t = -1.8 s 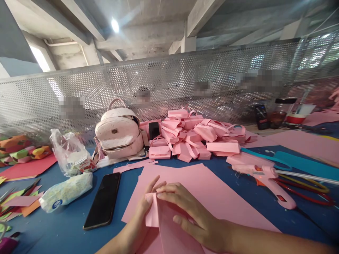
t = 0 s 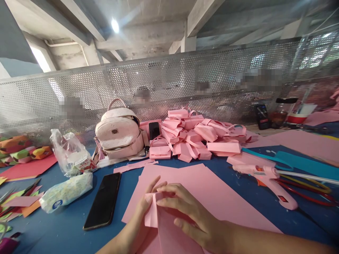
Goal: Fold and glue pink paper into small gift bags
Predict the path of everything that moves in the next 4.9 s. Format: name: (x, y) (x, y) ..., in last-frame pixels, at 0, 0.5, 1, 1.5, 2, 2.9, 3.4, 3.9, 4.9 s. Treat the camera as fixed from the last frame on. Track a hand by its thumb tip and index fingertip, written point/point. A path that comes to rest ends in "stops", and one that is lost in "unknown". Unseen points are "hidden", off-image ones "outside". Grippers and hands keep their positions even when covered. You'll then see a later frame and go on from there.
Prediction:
partly folded pink paper bag: (165, 225) (165, 225) (165, 224) (164, 224) (165, 224) (166, 212) (165, 198) (164, 198) (166, 195)
right hand: (175, 222)/(156, 205) (175, 222)/(157, 205) (176, 223)/(157, 207) (176, 222)/(157, 209) (176, 225)/(158, 212) outside/(163, 189) (180, 210)/(163, 195) (182, 213)/(164, 198) (180, 204)/(164, 195)

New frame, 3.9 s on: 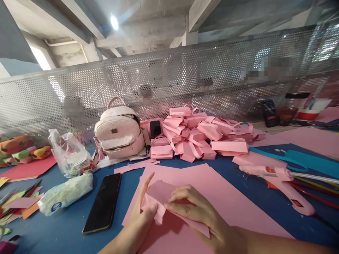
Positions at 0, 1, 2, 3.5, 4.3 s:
partly folded pink paper bag: (166, 203) (169, 199) (162, 178) (167, 183) (163, 185)
left hand: (156, 199)/(155, 172) (154, 206)/(154, 172) (147, 184)/(152, 174) (145, 184)/(142, 169) (150, 195)/(153, 180)
right hand: (186, 221)/(166, 205) (183, 210)/(166, 200) (182, 187)/(174, 175) (182, 184)/(187, 193) (188, 191)/(182, 212)

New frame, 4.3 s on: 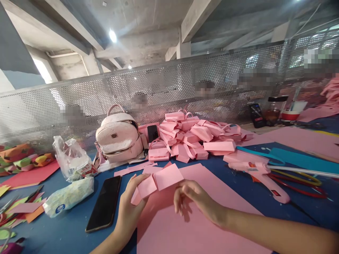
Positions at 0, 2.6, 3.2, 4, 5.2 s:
partly folded pink paper bag: (159, 182) (162, 188) (157, 192) (156, 191) (158, 195)
pink hot glue gun: (255, 168) (207, 202) (195, 200) (179, 198) (187, 196)
left hand: (147, 192)/(149, 178) (154, 197)/(152, 188) (155, 202)/(152, 191) stops
right hand: (179, 184)/(175, 203) (211, 211)/(201, 204) unknown

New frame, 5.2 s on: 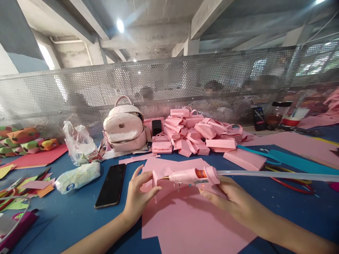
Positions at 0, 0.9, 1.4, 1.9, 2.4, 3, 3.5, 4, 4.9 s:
pink hot glue gun: (197, 178) (204, 176) (209, 174) (202, 174) (190, 178) (199, 174) (205, 173) (210, 172) (189, 177)
right hand: (199, 188)/(202, 194) (206, 186)/(208, 189) (210, 186)/(210, 189) (204, 186)/(198, 185) (192, 188)/(191, 194) (201, 186)/(199, 189) (210, 187)/(217, 195) (214, 185)/(212, 184) (193, 188)/(191, 192)

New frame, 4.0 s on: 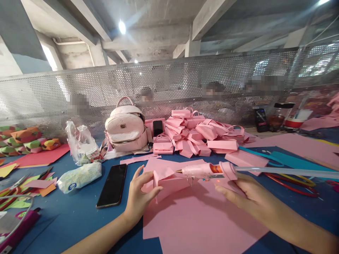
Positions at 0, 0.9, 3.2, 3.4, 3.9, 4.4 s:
pink hot glue gun: (212, 173) (190, 178) (254, 165) stops
left hand: (163, 185)/(160, 177) (163, 185)/(160, 177) (161, 183)/(159, 174) (160, 182)/(157, 173) (158, 176)/(155, 169) (158, 181)/(157, 176)
right hand: (215, 186)/(213, 186) (195, 189)/(192, 193) unknown

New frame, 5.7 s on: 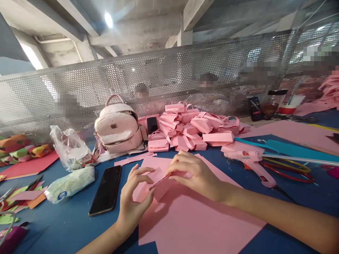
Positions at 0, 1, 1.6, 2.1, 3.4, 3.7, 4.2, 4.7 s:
partly folded pink paper bag: (162, 183) (162, 183) (161, 181) (161, 180) (164, 181) (164, 181) (164, 187) (164, 198)
left hand: (151, 185)/(152, 185) (153, 188)/(155, 186) (157, 195)/(157, 184) (161, 199)/(156, 177) (165, 206)/(163, 188) (165, 205)/(165, 186) (158, 183)/(160, 187) (163, 195)/(162, 201)
right hand: (168, 175)/(167, 177) (167, 175)/(170, 176) (168, 171)/(170, 170) (167, 176)/(171, 174) (172, 168)/(170, 172) (172, 169)/(172, 173) (171, 175)/(170, 181) (171, 185)/(171, 190)

